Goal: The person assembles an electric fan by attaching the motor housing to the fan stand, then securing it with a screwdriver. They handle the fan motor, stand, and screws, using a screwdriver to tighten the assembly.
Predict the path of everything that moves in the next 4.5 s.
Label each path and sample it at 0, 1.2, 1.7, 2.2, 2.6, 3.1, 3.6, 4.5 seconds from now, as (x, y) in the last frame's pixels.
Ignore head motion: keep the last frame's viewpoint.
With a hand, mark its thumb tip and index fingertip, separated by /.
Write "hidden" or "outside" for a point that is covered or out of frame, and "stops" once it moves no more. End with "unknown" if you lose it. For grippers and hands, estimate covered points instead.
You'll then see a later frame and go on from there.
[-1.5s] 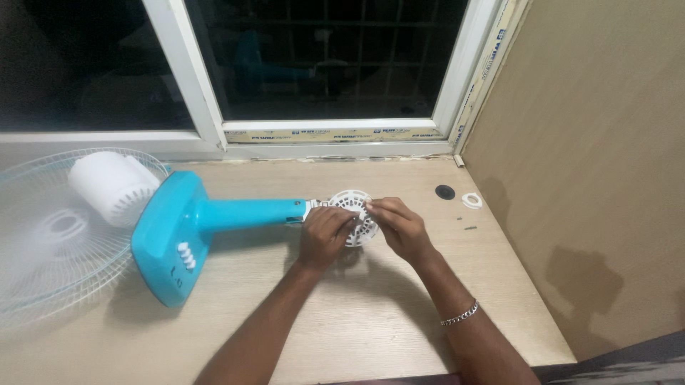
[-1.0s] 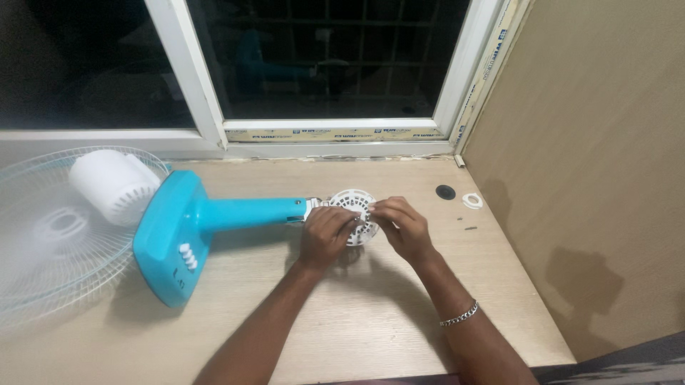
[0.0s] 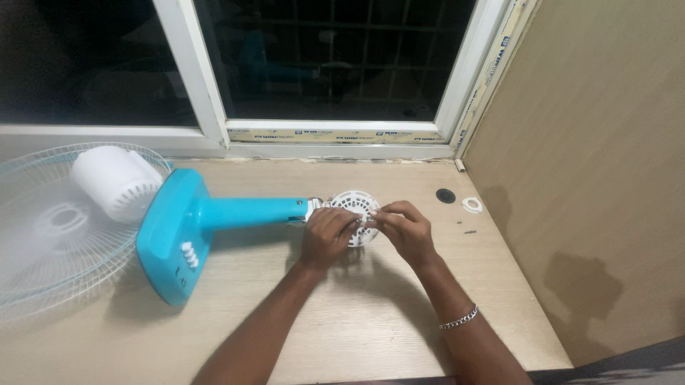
green-handled screwdriver: (378, 217) (376, 219) (377, 218) (379, 217) (381, 217) (402, 212) (387, 223) (380, 226)
right hand: (371, 224)/(373, 212) (367, 226)/(371, 217) (369, 227)/(364, 218) (368, 226)/(365, 218) (371, 222)/(375, 209) (404, 213)/(413, 208) (379, 226)/(394, 216) (368, 232)/(381, 222)

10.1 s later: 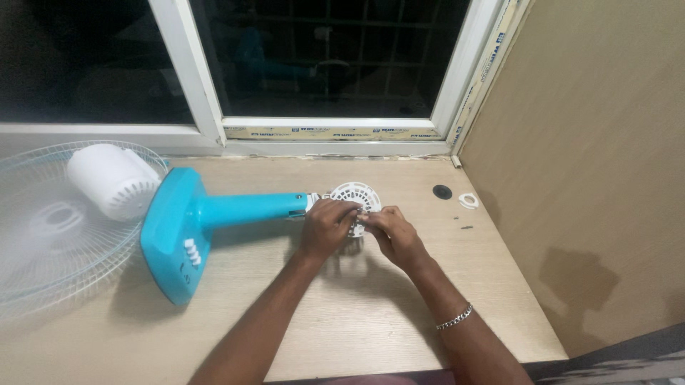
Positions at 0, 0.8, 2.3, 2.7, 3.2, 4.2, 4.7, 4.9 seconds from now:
right hand: (364, 230)/(362, 220) (361, 233)/(373, 224) (380, 237)/(379, 229) (379, 236)/(379, 230) (381, 232)/(383, 237) (383, 234)/(385, 239) (372, 229)/(377, 222) (365, 225)/(374, 219)

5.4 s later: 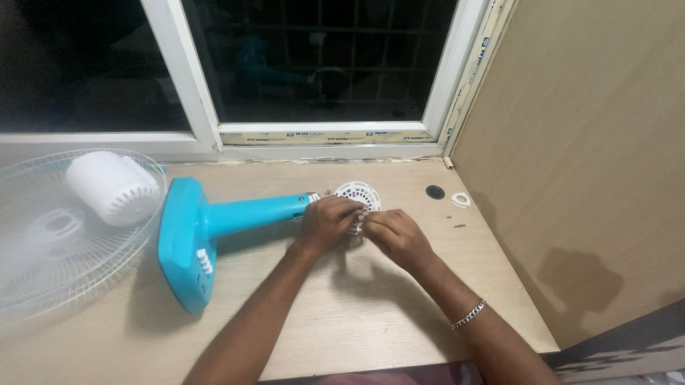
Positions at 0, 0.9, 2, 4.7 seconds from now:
turquoise fan stand with motor and white plate: (253, 213) (251, 212) (251, 212) (236, 211)
green-handled screwdriver: (373, 223) (376, 229) (373, 224) (448, 216)
left hand: (362, 212)/(363, 207) (360, 211)/(360, 207) (359, 212)/(358, 208) outside
right hand: (364, 235)/(365, 227) (369, 234)/(376, 224) (371, 231)/(377, 210) (453, 215)/(454, 216)

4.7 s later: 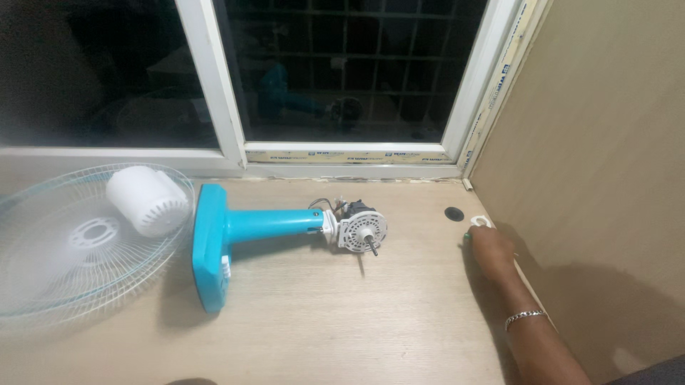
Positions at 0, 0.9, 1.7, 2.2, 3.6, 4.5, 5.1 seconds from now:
green-handled screwdriver: (468, 237) (454, 232) (427, 245) (422, 251) (383, 237) hidden hidden
left hand: outside (340, 247)/(357, 217) (349, 257)/(356, 217) stops
right hand: (472, 236)/(474, 238) (455, 236)/(459, 231) (418, 252)/(417, 239) (414, 260)/(414, 255) (364, 239)/(369, 225) (417, 251)/(423, 239) (385, 232)/(386, 223)

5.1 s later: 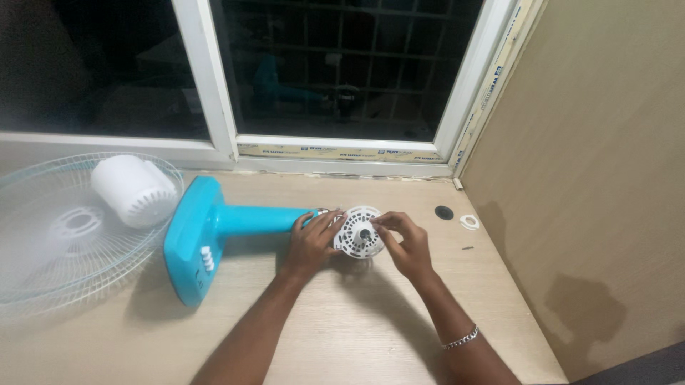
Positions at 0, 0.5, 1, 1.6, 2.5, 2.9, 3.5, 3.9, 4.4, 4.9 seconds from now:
right hand: (377, 228)/(378, 220) (352, 237)/(353, 228) (349, 237)/(351, 228) (352, 237)/(354, 229) (349, 244)/(352, 238) (350, 245)/(351, 234) (348, 242)/(352, 234) (351, 244)/(352, 237) (386, 233)/(394, 219) (414, 255)/(412, 251)

